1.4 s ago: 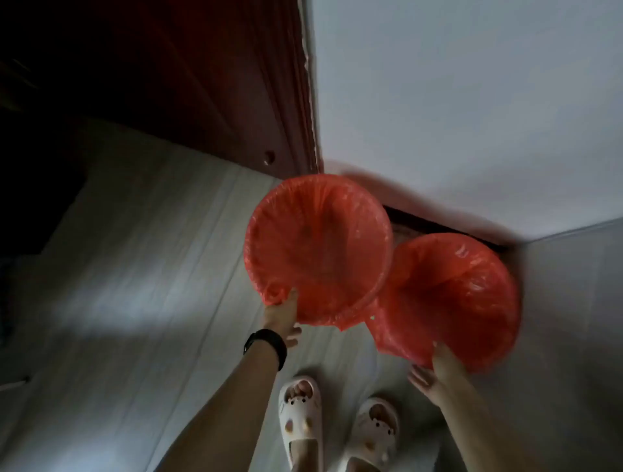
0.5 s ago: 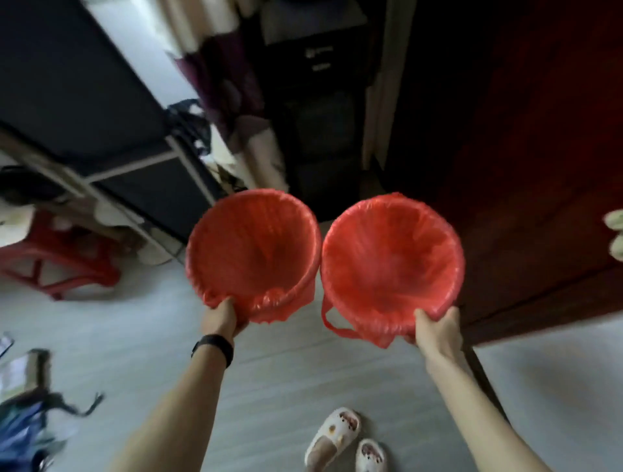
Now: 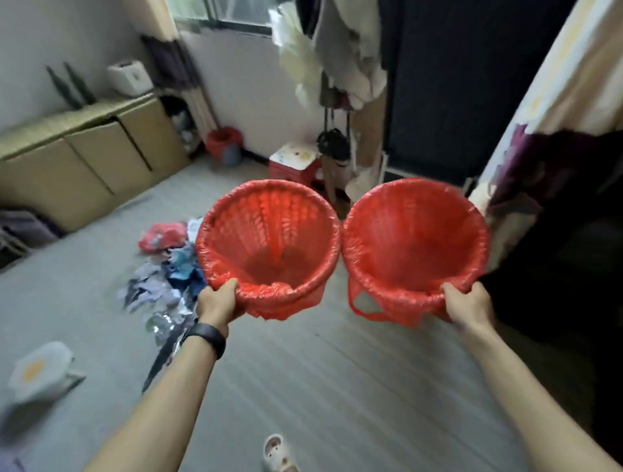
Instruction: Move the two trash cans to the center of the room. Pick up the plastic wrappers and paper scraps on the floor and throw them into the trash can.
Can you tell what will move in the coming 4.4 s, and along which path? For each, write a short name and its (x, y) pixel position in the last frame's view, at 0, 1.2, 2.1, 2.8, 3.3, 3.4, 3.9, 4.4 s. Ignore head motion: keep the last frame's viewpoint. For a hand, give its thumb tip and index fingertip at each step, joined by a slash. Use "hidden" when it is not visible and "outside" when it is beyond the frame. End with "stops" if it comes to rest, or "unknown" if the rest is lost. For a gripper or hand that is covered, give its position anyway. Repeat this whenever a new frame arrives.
teal trash can with red liner: (269, 245) outside outside (10, 219) (55, 255) (58, 256) stops
pink trash can with red liner: (416, 245) (60, 192) (23, 185) (60, 183) (97, 226) (101, 226) (102, 221) (101, 221)
left hand: (234, 282)/(227, 287) outside outside outside (29, 262)/(29, 265) (34, 264)/(33, 268) (36, 254)/(20, 248) (70, 246)/(74, 232)
right hand: (444, 285)/(451, 289) (78, 201)/(73, 199) (27, 198)/(20, 195) (58, 192)/(58, 193) (96, 234)/(99, 235) (97, 238)/(101, 238) (100, 230)/(105, 232) (103, 230)/(104, 229)

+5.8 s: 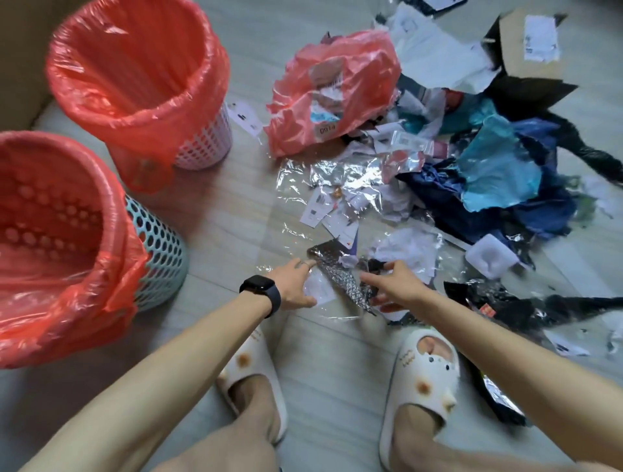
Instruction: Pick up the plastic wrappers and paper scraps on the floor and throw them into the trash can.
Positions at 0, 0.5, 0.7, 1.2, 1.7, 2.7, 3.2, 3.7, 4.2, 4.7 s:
clear plastic bag: (316, 243) (345, 226) (330, 197) (270, 122) (94, 164) outside outside outside outside outside
left hand: (314, 300)/(314, 259) (334, 253)/(323, 189) (297, 168)/(251, 146) (174, 141)/(185, 102) outside outside outside outside outside outside
right hand: (358, 274)/(374, 276) (361, 221)/(352, 221) (380, 172)/(383, 171) (378, 164)/(371, 86) (155, 65)/(185, 39) (70, 145)/outside outside outside outside outside

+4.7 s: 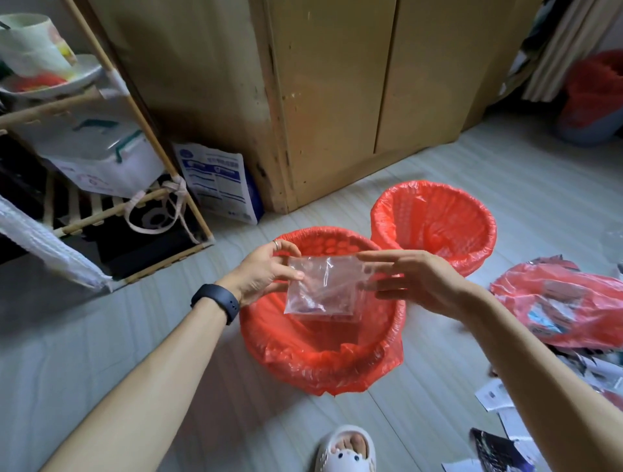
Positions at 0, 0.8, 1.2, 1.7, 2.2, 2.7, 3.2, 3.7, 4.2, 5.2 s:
clear plastic bag: (325, 286) (335, 310) (335, 328) (328, 312) stops
white paper scraps: (462, 466) (462, 466) (462, 466) (462, 466) (462, 466) (462, 466) outside (466, 465) (464, 435) (521, 444)
black patterned wrapper: (496, 452) (496, 452) (496, 452) (496, 452) (496, 452) (496, 452) (496, 452) outside outside outside
left hand: (303, 280)/(301, 257) (266, 302)/(280, 277) (271, 308)/(279, 292) (306, 287)/(312, 271) (513, 354)/(527, 333) (544, 451)/(552, 439) outside/(472, 448) (468, 471)/(471, 443) (471, 429)/(476, 417) (538, 466)/(545, 437)
right hand: (380, 269)/(356, 260) (336, 298)/(328, 275) (347, 301)/(343, 293) (364, 298)/(369, 302) (608, 380)/(590, 354) outside outside outside outside outside

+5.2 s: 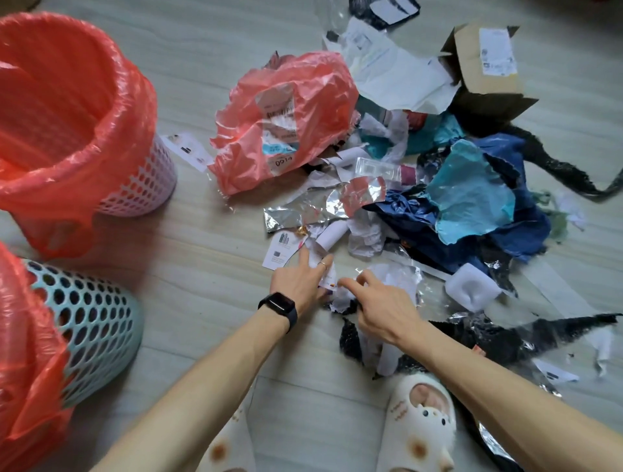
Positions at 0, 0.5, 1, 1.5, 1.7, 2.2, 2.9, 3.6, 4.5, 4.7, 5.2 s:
white paper scraps: (321, 271) (289, 270) (260, 288) (257, 285) (259, 286) (253, 282) outside outside outside stops
black patterned wrapper: (350, 306) hidden hidden hidden hidden (344, 277) (213, 250) (39, 320) outside outside (91, 140)
blue BOSIE card tag: (317, 282) (317, 282) (316, 275) (317, 271) (319, 270) (318, 261) (105, 276) outside outside outside hidden
left hand: (329, 286)/(327, 256) (277, 256)/(269, 263) (258, 264)/(245, 273) (254, 260)/(241, 268) (255, 259)/(243, 264) (247, 251)/(240, 256) outside outside outside outside (46, 130)/(29, 125)
right hand: (360, 303)/(341, 283) (352, 288)/(361, 256) (311, 293)/(319, 251) (318, 306)/(324, 279) (329, 310)/(326, 283) (330, 244)/(328, 253) (102, 242)/(105, 257) outside outside outside (217, 224)/(228, 204)

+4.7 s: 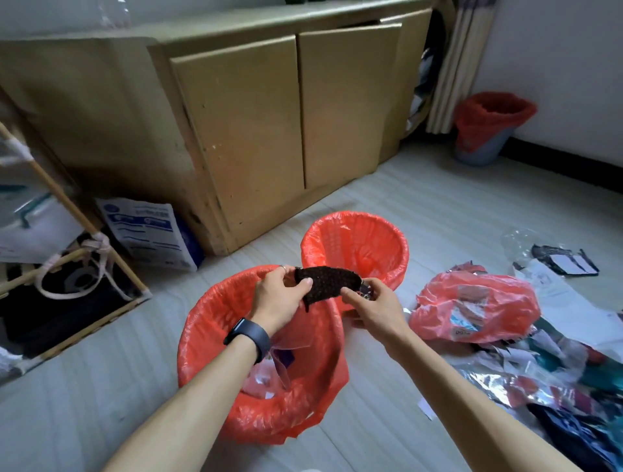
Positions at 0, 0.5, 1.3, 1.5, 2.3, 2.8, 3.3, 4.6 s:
black patterned wrapper: (329, 282) (365, 272) (347, 288) stops
silver foil wrapper: (516, 390) (516, 390) (516, 390) (516, 390) (530, 403) (485, 365) (409, 247) (356, 295)
left hand: (309, 278)/(303, 278) (378, 268)/(363, 260) (423, 314)/(427, 291) (461, 374)/(461, 357) (411, 394)/(412, 381) (485, 329)/(479, 350) (409, 250)/(412, 242) (445, 303)/(450, 299)
right hand: (342, 290)/(350, 286) (424, 352)/(429, 343) (463, 408)/(463, 405) (491, 434)/(491, 422) (491, 416)/(483, 405) (499, 365)/(478, 351) (450, 301)/(447, 290) (466, 396)/(469, 370)

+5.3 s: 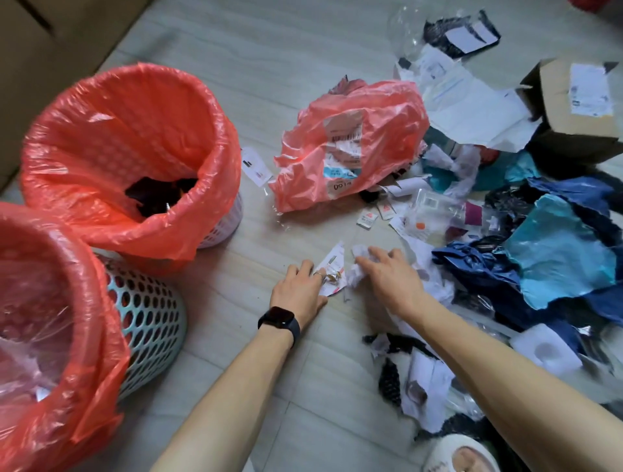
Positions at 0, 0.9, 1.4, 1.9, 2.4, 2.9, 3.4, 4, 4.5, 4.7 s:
white barcode tag: (331, 271) (302, 274) (102, 272) outside (26, 330) (42, 337) stops
small white tissue scrap: (360, 265) (394, 252) (232, 175) (91, 180) (129, 212) hidden hidden hidden hidden hidden
crumpled white paper: (428, 287) (428, 287) (428, 287) (428, 287) (428, 287) (428, 287) (428, 287) (409, 297) (402, 294) (392, 290)
left hand: (324, 293)/(321, 272) (276, 250)/(274, 262) (110, 255)/(103, 273) (29, 336)/(11, 313) (92, 343)/(81, 302) (59, 254)/(55, 198) (379, 347)/(372, 317) (356, 337)/(352, 306) (430, 294)/(410, 279) (437, 304)/(409, 286)
right hand: (375, 271)/(361, 256) (382, 243)/(390, 279) (213, 163)/(221, 190) (92, 194)/(84, 151) (131, 209)/(143, 180) (281, 251)/(277, 223) (465, 341)/(474, 314) (440, 320)/(434, 304) (433, 301)/(438, 304) (401, 307)/(405, 311)

